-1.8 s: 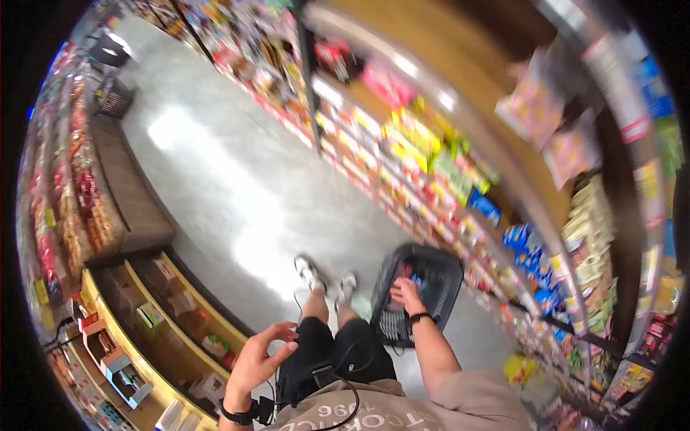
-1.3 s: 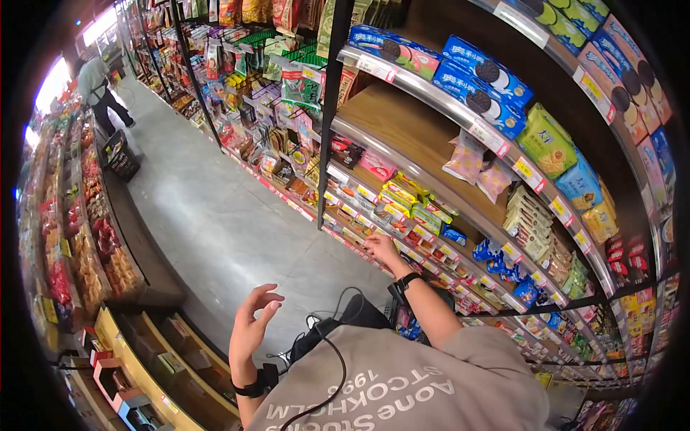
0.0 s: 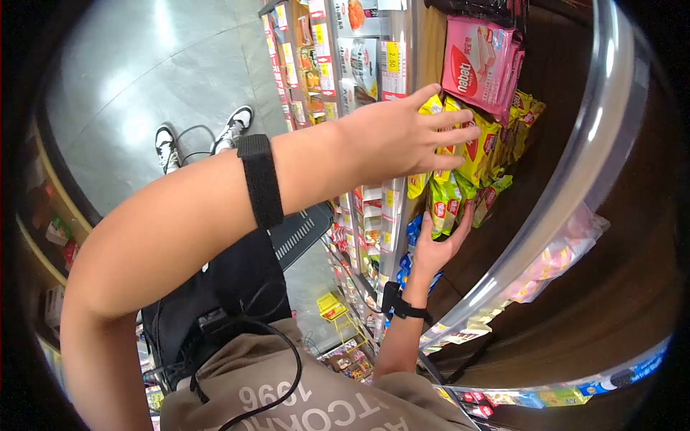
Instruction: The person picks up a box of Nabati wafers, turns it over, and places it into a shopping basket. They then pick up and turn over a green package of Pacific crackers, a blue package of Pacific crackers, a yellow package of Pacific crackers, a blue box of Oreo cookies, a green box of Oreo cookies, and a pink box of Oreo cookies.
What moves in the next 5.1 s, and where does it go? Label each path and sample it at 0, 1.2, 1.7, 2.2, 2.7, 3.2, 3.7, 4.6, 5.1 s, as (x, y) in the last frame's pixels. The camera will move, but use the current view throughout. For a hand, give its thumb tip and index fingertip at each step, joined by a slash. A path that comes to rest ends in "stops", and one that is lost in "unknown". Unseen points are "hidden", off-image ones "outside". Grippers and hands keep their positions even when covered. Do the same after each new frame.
bunch of yellow Nabati wafer packs: (464, 142) (456, 124) (453, 130) (461, 127) (454, 131) (462, 118) (451, 130) (453, 138) (455, 139)
left hand: (420, 165)/(462, 158) (460, 172)/(477, 158) (464, 173)/(482, 162) (469, 167)/(481, 156) (463, 164)/(479, 142) (471, 171)/(487, 151) (475, 178)/(489, 159) (470, 182)/(491, 166) (473, 177)/(485, 161)
right hand: (430, 214)/(469, 205) (436, 206)/(480, 200) (441, 217)/(475, 204) (446, 204)/(482, 195) (444, 201)/(481, 191) (442, 204)/(483, 195) (434, 212)/(484, 200) (488, 191)/(513, 183) (523, 148)/(533, 145)

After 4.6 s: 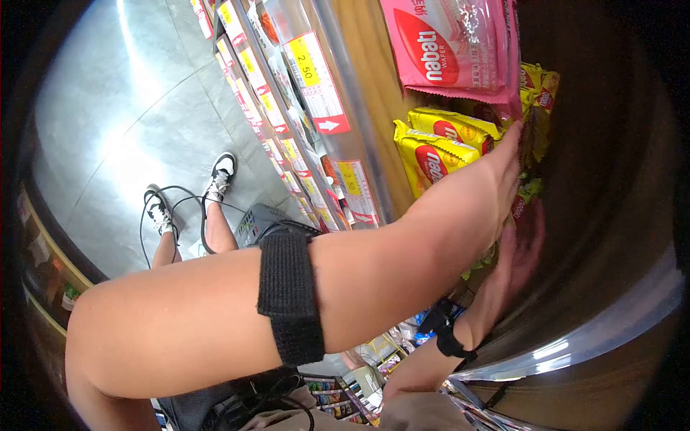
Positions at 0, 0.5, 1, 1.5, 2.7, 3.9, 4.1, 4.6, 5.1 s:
dark brown Nabati wafer pack: hidden outside outside outside outside (301, 358) (313, 364) stops
bunch of yellow Nabati wafer packs: (444, 151) (445, 154) (444, 163) (445, 168) (412, 194) stops
left hand: (476, 219)/(505, 185) (479, 215)/(495, 181) (449, 235)/(480, 198) (365, 323)/(450, 288) unknown
right hand: (505, 226)/(539, 199) (542, 141)/(553, 133) (528, 189)/(554, 168) (475, 231)/(516, 202) unknown

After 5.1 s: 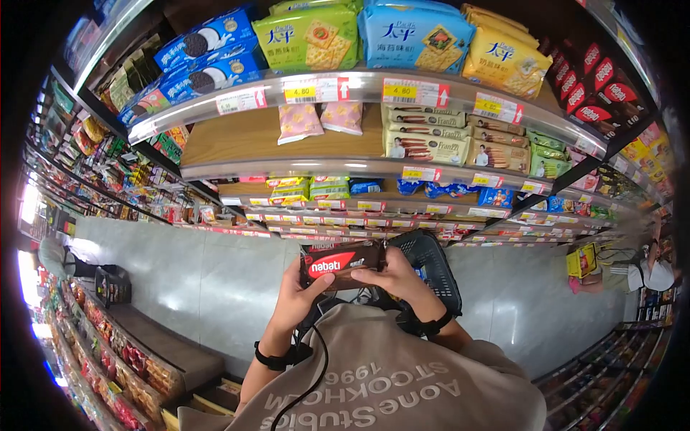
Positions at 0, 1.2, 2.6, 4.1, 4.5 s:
dark brown Nabati wafer pack: (342, 265) (360, 255) hidden hidden hidden
left hand: (333, 276)/(327, 254) (351, 264)/(345, 242) (321, 248)/(314, 218) (321, 249)/(319, 241) (322, 270)/(318, 263)
right hand: (356, 275)/(350, 259) (371, 266)/(367, 251) (343, 243)/(345, 222) (390, 268)/(391, 265) (379, 276)/(379, 271)

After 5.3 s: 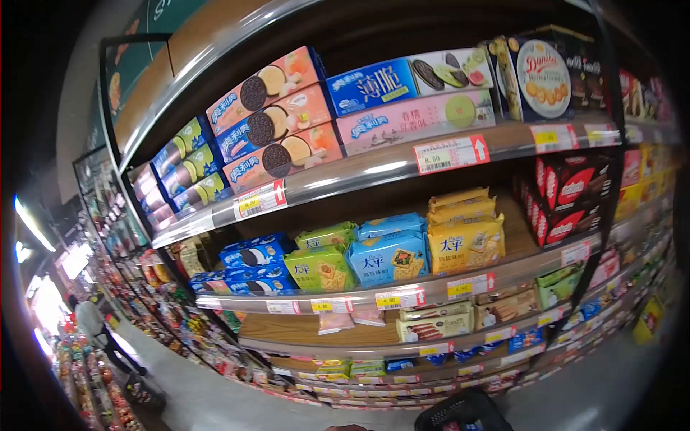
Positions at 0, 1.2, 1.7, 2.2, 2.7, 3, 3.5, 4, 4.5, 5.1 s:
right hand: (421, 430)/(423, 425) (383, 407)/(385, 403) (375, 411)/(378, 408) (380, 428)/(379, 424) (383, 424)/(380, 418) (369, 421)/(365, 416) (353, 394)/(348, 384) (357, 392)/(356, 384) (320, 276)/(312, 252) (322, 265)/(311, 242)

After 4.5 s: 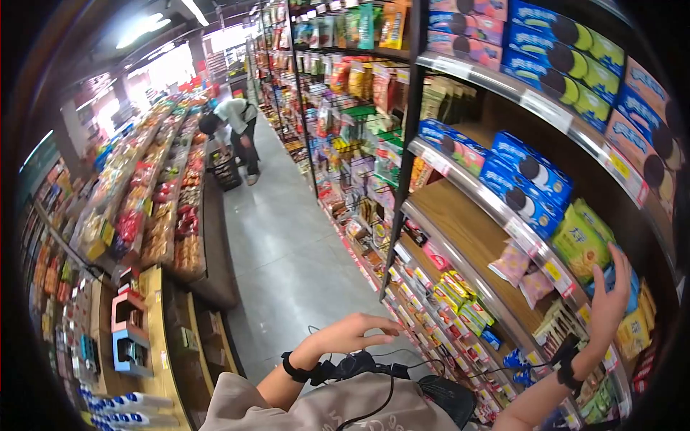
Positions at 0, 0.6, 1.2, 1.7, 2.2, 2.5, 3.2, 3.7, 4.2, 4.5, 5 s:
green Pacific cracker package: (579, 246) (577, 240) (587, 225) (433, 290) (467, 286) (458, 302) (461, 314) (466, 326) (456, 321) (454, 322) (444, 308)
left hand: (391, 339)/(402, 329) (372, 325)/(378, 319) (387, 293)/(394, 290) (411, 302)/(414, 250) (439, 292)/(455, 259) (445, 298)/(456, 271) (461, 305)/(468, 289) (464, 317)/(474, 301) (451, 314)/(461, 295) (447, 313)/(461, 294) (446, 293)/(452, 280)
right hand: (600, 269)/(613, 248) (591, 252)/(600, 227) (598, 251)/(610, 231) (453, 302)/(465, 276) (479, 302)/(520, 282) (466, 307)/(484, 292) (473, 311)/(480, 304) (476, 323)/(487, 316) (463, 320)/(477, 311) (456, 325)/(476, 311) (465, 337)/(477, 326)

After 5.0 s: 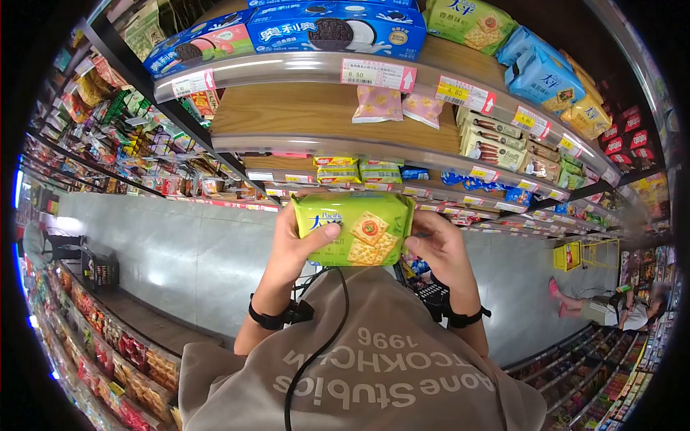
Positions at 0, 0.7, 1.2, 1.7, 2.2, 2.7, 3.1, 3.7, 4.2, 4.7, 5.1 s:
green Pacific cracker package: (351, 230) (358, 241) (369, 237) (421, 206) (452, 224) (427, 233) (407, 254) (418, 269) (427, 293) (423, 291) (399, 289)
left hand: (339, 228)/(331, 199) (347, 245)/(340, 211) (359, 239)/(351, 210) (400, 278)/(398, 219) (437, 286)/(445, 266) (399, 267)/(378, 237) (376, 281)/(375, 283) (394, 292)/(391, 294) (415, 317)/(411, 320) (424, 319)/(420, 321) (371, 323)/(369, 324)
right hand: (405, 244)/(406, 216) (411, 245)/(411, 242) (430, 245)/(430, 243) (422, 273)/(432, 217) (473, 227)/(454, 208) (460, 236)/(438, 216) (456, 231)/(418, 232) (456, 244)/(435, 250) (449, 264)/(439, 266) (431, 253)/(424, 259) (428, 248)/(423, 252)

